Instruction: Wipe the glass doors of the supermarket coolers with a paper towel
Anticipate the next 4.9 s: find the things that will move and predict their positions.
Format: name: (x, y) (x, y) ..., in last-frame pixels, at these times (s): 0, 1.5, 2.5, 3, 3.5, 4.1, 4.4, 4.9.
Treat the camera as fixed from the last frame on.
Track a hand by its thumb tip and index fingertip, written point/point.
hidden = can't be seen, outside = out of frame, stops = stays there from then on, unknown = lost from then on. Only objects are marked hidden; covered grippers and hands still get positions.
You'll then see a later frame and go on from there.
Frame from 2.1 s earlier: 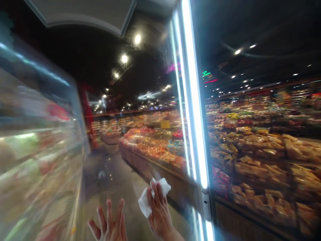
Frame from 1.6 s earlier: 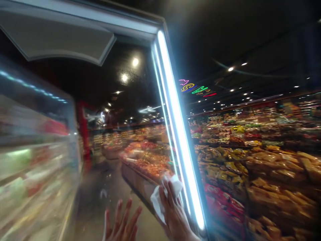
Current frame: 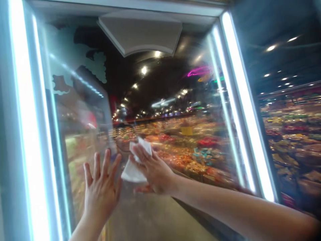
white paper towel: (137, 161) (168, 95) (214, 111) (198, 123) (188, 136) (164, 188) (146, 184) (159, 189)
left hand: (122, 170)/(118, 151) (144, 130)/(144, 112) (201, 134)/(205, 118) (179, 142)/(177, 124) (164, 165)/(159, 145) (131, 218)/(129, 195) (116, 226)/(115, 201) (119, 235)/(111, 212)
right hand: (135, 181)/(131, 147) (157, 126)/(159, 100) (200, 126)/(205, 100) (179, 137)/(190, 113) (170, 156)/(181, 133) (148, 211)/(155, 184) (131, 214)/(138, 188) (142, 215)/(148, 188)

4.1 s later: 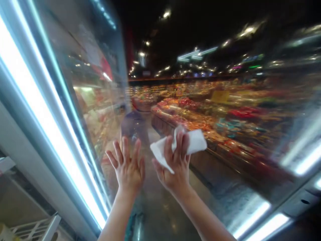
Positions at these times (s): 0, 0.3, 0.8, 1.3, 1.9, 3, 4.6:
white paper towel: (177, 146) (157, 139) (171, 146) (207, 144) (267, 150) (261, 121) (169, 65)
left hand: (139, 160)/(138, 144) (126, 161)/(125, 146) (128, 167)/(121, 153) (147, 163)/(138, 148) (201, 162)/(212, 149) (183, 150)/(193, 135) unknown
right hand: (155, 159)/(169, 140) (139, 158)/(149, 140) (148, 161)/(160, 142) (196, 153)/(205, 136) (248, 156)/(266, 140) (232, 137)/(264, 117) (156, 90)/(145, 59)

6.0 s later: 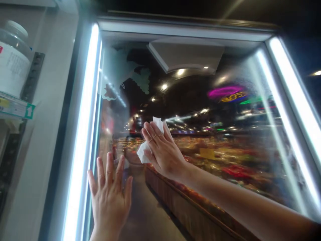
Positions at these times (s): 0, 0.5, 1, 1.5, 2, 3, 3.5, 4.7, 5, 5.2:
white paper towel: (151, 141) (177, 135) (209, 146) (196, 161) (198, 187) (214, 180) (219, 240) outside (246, 239) (248, 218)
left hand: (128, 175)/(123, 155) (151, 184)/(149, 162) (181, 160)/(181, 139) (176, 165)/(176, 144) (179, 186)/(179, 163) (179, 209)/(180, 184) outside/(182, 229) outside outside outside/(205, 226)
right hand: (146, 147)/(142, 125) (168, 150)/(174, 129) (195, 158)/(207, 137) (188, 168)/(183, 145) (196, 198)/(185, 174) (208, 204)/(200, 179) outside/(200, 227) outside/(215, 239) outside/(229, 220) (239, 234)/(238, 211)

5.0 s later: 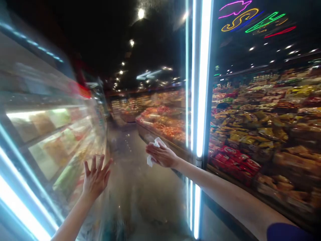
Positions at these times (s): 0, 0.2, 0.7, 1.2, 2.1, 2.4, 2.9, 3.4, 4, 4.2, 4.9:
white paper towel: (155, 151) (160, 141) (162, 136) (157, 128) (128, 131) (110, 144) (90, 124) (100, 127) (111, 164) (115, 153) (120, 168)
left hand: (112, 169)/(113, 159) (122, 161)/(124, 150) (135, 149)/(139, 136) (139, 148)/(141, 135) (104, 147)/(100, 133) (85, 148)/(74, 134) (86, 147)/(73, 132) (86, 146)/(75, 131) (97, 168)/(89, 157) (99, 175)/(93, 165) (99, 177)/(94, 167)
right hand: (153, 154)/(147, 145) (154, 150)/(152, 139) (156, 143)/(155, 130) (150, 136)/(153, 122) (124, 140)/(119, 125) (106, 150)/(97, 137) (88, 137)/(83, 120) (96, 138)/(95, 123) (107, 164)/(107, 152) (111, 163)/(112, 152) (117, 175)/(116, 165)

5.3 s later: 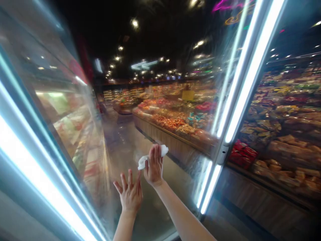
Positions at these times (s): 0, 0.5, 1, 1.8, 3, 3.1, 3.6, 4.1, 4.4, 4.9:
white paper towel: (153, 156) (179, 141) (191, 141) (190, 136) (143, 104) (142, 113) (128, 73) (120, 9) (137, 7) (161, 20)
left hand: (135, 180)/(137, 170) (143, 163)/(144, 152) (165, 152)/(169, 140) (164, 151)/(168, 140) (114, 123)/(113, 103) (111, 118)/(109, 97) (105, 102)/(102, 75) (84, 86)/(79, 54) (93, 76)/(81, 44) (139, 59)/(137, 30)
right hand: (146, 164)/(150, 152) (171, 150)/(177, 138) (184, 144)/(192, 131) (181, 139)/(188, 129) (138, 116)/(131, 95) (136, 121)/(123, 106) (124, 97)/(107, 67) (111, 53)/outside (124, 46)/outside (154, 45)/(147, 9)

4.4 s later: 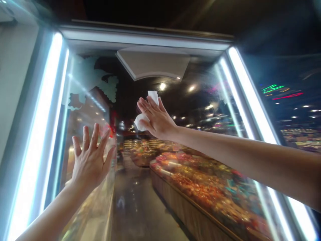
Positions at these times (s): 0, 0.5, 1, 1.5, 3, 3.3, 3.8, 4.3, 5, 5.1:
white paper towel: (148, 112) (165, 114) (169, 109) (189, 122) (140, 107) (124, 112) (128, 119) (161, 113) (200, 120) (197, 131)
left hand: (113, 149)/(111, 130) (149, 138)/(148, 121) (156, 133)/(153, 116) (163, 137)/(163, 121) (119, 129)/(117, 112) (107, 127)/(105, 110) (107, 135)/(108, 117) (130, 146)/(134, 126) (153, 154)/(155, 135) (156, 155)/(158, 136)
right hand: (138, 130)/(134, 109) (162, 126)/(156, 110) (168, 120)/(161, 107) (187, 125)/(183, 109) (138, 114)/(130, 99) (124, 116)/(117, 101) (125, 128)/(120, 110) (155, 131)/(155, 111) (189, 139)/(192, 120) (191, 144)/(194, 126)

